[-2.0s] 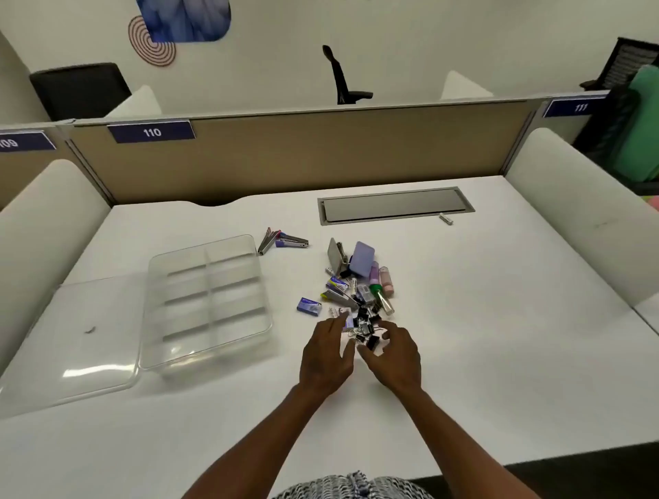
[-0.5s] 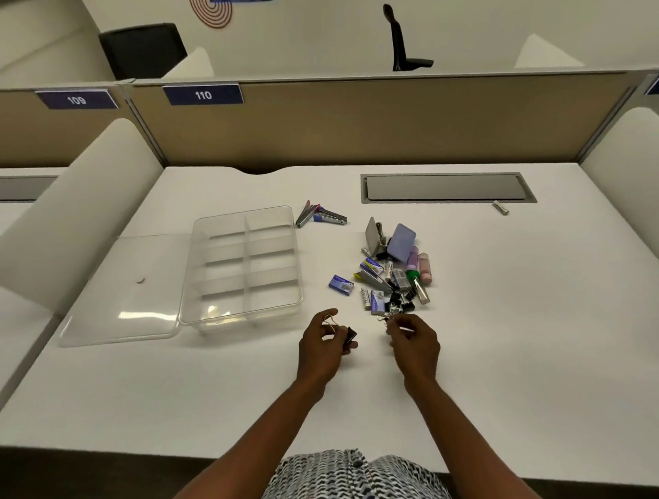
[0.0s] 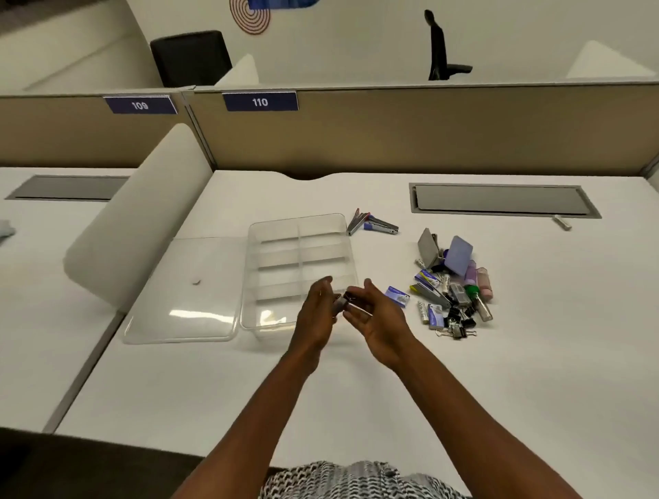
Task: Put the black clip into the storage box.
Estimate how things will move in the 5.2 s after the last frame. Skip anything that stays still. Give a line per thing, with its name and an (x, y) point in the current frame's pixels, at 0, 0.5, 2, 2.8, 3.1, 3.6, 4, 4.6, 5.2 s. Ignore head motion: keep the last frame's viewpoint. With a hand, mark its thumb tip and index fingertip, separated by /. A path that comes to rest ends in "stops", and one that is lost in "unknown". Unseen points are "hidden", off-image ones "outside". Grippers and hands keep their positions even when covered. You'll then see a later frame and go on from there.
large black binder clip: (340, 303) (311, 314) (316, 317) stops
small black binder clip: (350, 298) (318, 312) (327, 312) (327, 312) (327, 312) (327, 312) (327, 312) (327, 312) hidden
bunch of black binder clips: (457, 330) (457, 330) (459, 331) (416, 343) (421, 344) (423, 349) (415, 348) (384, 321) (326, 306)
left hand: (327, 283)/(335, 278) (285, 269)/(309, 284) (433, 316)/(439, 326) (415, 339)/(412, 324) (417, 340)/(420, 330) (422, 336)/(434, 334) (412, 339)/(421, 332) (372, 296)/(389, 302) (296, 271)/(324, 285)
right hand: (363, 284)/(345, 294) (320, 273)/(317, 290) (456, 331)/(464, 325) (433, 353)/(436, 341) (457, 336)/(468, 333) (430, 340)/(428, 330) (449, 323)/(451, 315) (412, 311)/(410, 304) (348, 268)/(330, 288)

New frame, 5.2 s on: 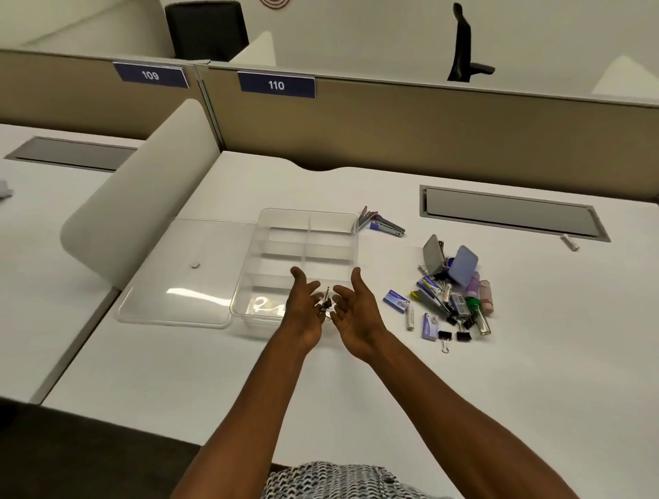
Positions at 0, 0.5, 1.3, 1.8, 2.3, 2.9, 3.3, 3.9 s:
bunch of black binder clips: (445, 337) (445, 337) (451, 343) (412, 343) (414, 342) (417, 350) (407, 344) (394, 332)
left hand: (299, 267)/(325, 283) (315, 266)/(339, 275) (410, 308)/(422, 323) (408, 320)/(420, 337) (413, 323)/(424, 335) (411, 343)/(418, 336) (400, 320)/(414, 332) (377, 306)/(397, 316)
right hand: (352, 270)/(331, 287) (385, 284)/(374, 284) (439, 348)/(444, 342) (443, 332)/(448, 329) (443, 338)/(449, 337) (446, 332)/(452, 316) (448, 333)/(452, 334) (401, 328)/(395, 323)

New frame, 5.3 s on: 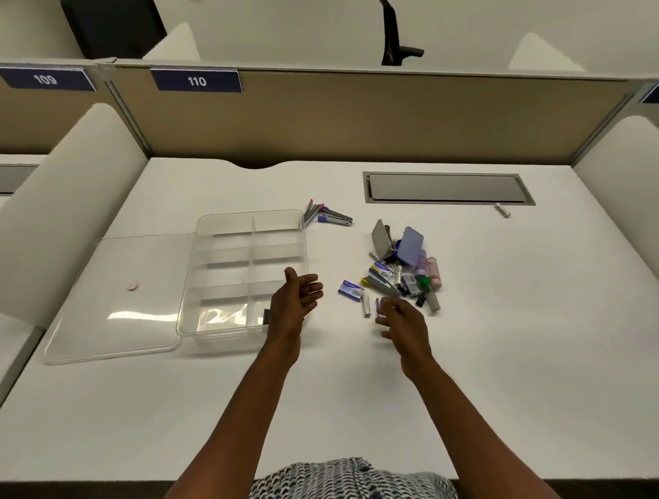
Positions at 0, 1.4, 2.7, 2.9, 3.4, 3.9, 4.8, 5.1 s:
black binder clip: hidden hidden (405, 314) (406, 316) (353, 315) (302, 299) (290, 313) hidden
left hand: (293, 271)/(320, 280) (366, 321)/(370, 315) (364, 322)/(367, 322) (362, 321)/(366, 322) (343, 309)/(353, 300) (277, 281)/(300, 284) (266, 283)/(284, 286) (289, 279)/(310, 280)
right hand: (386, 304)/(384, 302) (392, 307)/(388, 298) (395, 312)/(405, 304) (397, 314)/(404, 309) (358, 316)/(349, 305) (318, 279)/(302, 286) (308, 286)/(296, 286) (373, 281)/(369, 275)

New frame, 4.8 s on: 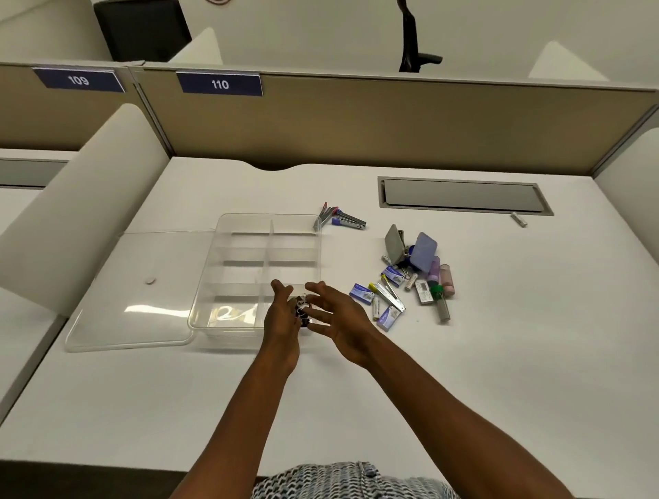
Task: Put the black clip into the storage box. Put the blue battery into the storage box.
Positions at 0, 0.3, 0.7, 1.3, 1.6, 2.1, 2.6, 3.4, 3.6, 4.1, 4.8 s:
small black binder clip: hidden hidden hidden hidden (397, 290) (395, 304) (347, 312) (304, 303) (304, 304) hidden hidden
pale blue battery pack: (388, 318) (388, 318) (388, 318) (388, 318) (388, 318) (388, 318) (388, 318) (388, 318) (388, 321) (388, 327) (350, 321)
left hand: (279, 282)/(296, 286) (302, 279)/(323, 282) (352, 284)/(373, 294) (359, 296)/(377, 307) (356, 304)/(373, 314) (366, 313)/(372, 313) (336, 312)/(346, 299) (302, 309)/(299, 290) (305, 308)/(307, 291) (365, 334)/(368, 325) (353, 328)/(352, 320)
right hand: (321, 287)/(309, 287) (384, 285)/(381, 279) (405, 301)/(404, 278) (394, 298)/(397, 275) (394, 295)/(395, 288) (386, 306)/(390, 298) (345, 320)/(348, 302) (321, 316)/(313, 304) (347, 323)/(345, 315) (377, 333)/(387, 329) (357, 332)/(356, 319)

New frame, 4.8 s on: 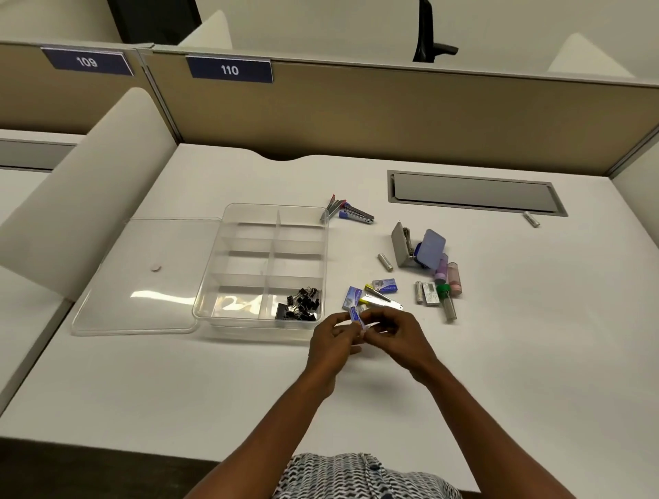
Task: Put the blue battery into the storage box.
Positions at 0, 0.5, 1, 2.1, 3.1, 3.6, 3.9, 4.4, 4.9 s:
pale blue battery pack: (356, 318) (339, 309) (341, 301) (340, 302) (359, 301) (358, 309) stops
blue battery pack: (351, 297) (350, 302) (349, 302) (347, 302) (365, 302) (365, 309) stops
blue battery pack: (384, 286) (384, 286) (384, 286) (385, 289) (372, 303) (374, 311) stops
blue and white battery pack: (430, 293) (430, 293) (430, 293) (430, 293) (430, 293) (430, 293) (429, 293) (430, 290) (381, 307)
left hand: (358, 324)/(357, 316) (339, 314)/(334, 300) (339, 302)/(350, 294) (339, 303)/(347, 297) (361, 307)/(368, 302) (368, 316)/(370, 309) (368, 317)/(372, 313) (368, 315)/(373, 309) (367, 313)/(374, 306)
right hand: (362, 328)/(361, 315) (344, 316)/(346, 287) (347, 317)/(357, 285) (388, 300)/(377, 278) (367, 313)/(375, 304) (384, 314)/(385, 304) (429, 306)/(429, 282) (427, 299)/(427, 276) (378, 323)/(382, 290)

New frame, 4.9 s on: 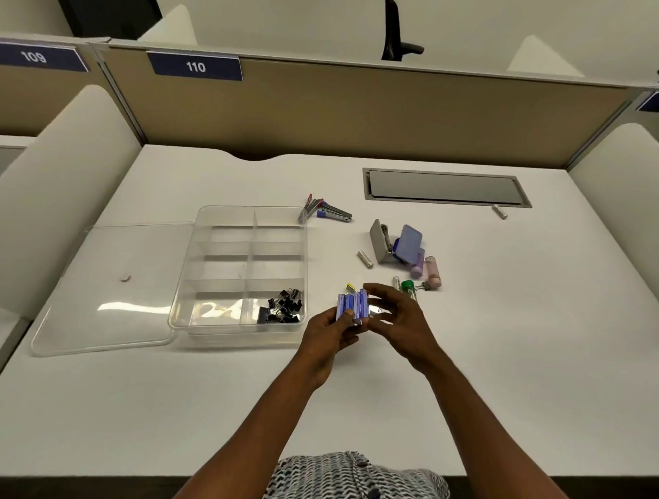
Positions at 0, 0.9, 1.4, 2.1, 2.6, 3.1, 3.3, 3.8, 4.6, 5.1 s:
pale blue battery pack: (342, 307) (291, 300) (229, 299) (210, 299) (209, 299) (217, 302) (224, 300) stops
blue battery pack: (349, 306) (300, 299) (237, 300) (216, 300) (214, 301) (223, 300) (230, 299) stops
blue battery pack: (357, 306) (307, 301) (239, 302) (216, 301) (212, 303) (223, 299) (232, 298) (226, 298) (231, 301) (230, 302)
blue and white battery pack: (364, 303) (312, 303) (242, 304) (217, 302) (224, 299) (231, 297) (233, 296) (233, 298) (232, 302) (233, 304)
left hand: (351, 311)/(357, 304) (300, 305)/(299, 292) (218, 300)/(230, 287) (204, 299)/(201, 286) (206, 307)/(206, 298) (220, 307)/(211, 291) (223, 307)/(217, 290) (227, 303)/(222, 290) (228, 299)/(219, 287) (229, 308)/(220, 287)
right hand: (363, 320)/(365, 287) (301, 319)/(298, 276) (227, 326)/(222, 274) (201, 318)/(199, 284) (208, 319)/(204, 292) (221, 295)/(218, 275) (237, 292)/(236, 280) (232, 300)/(232, 289) (250, 302)/(238, 292) (246, 304)/(235, 290)

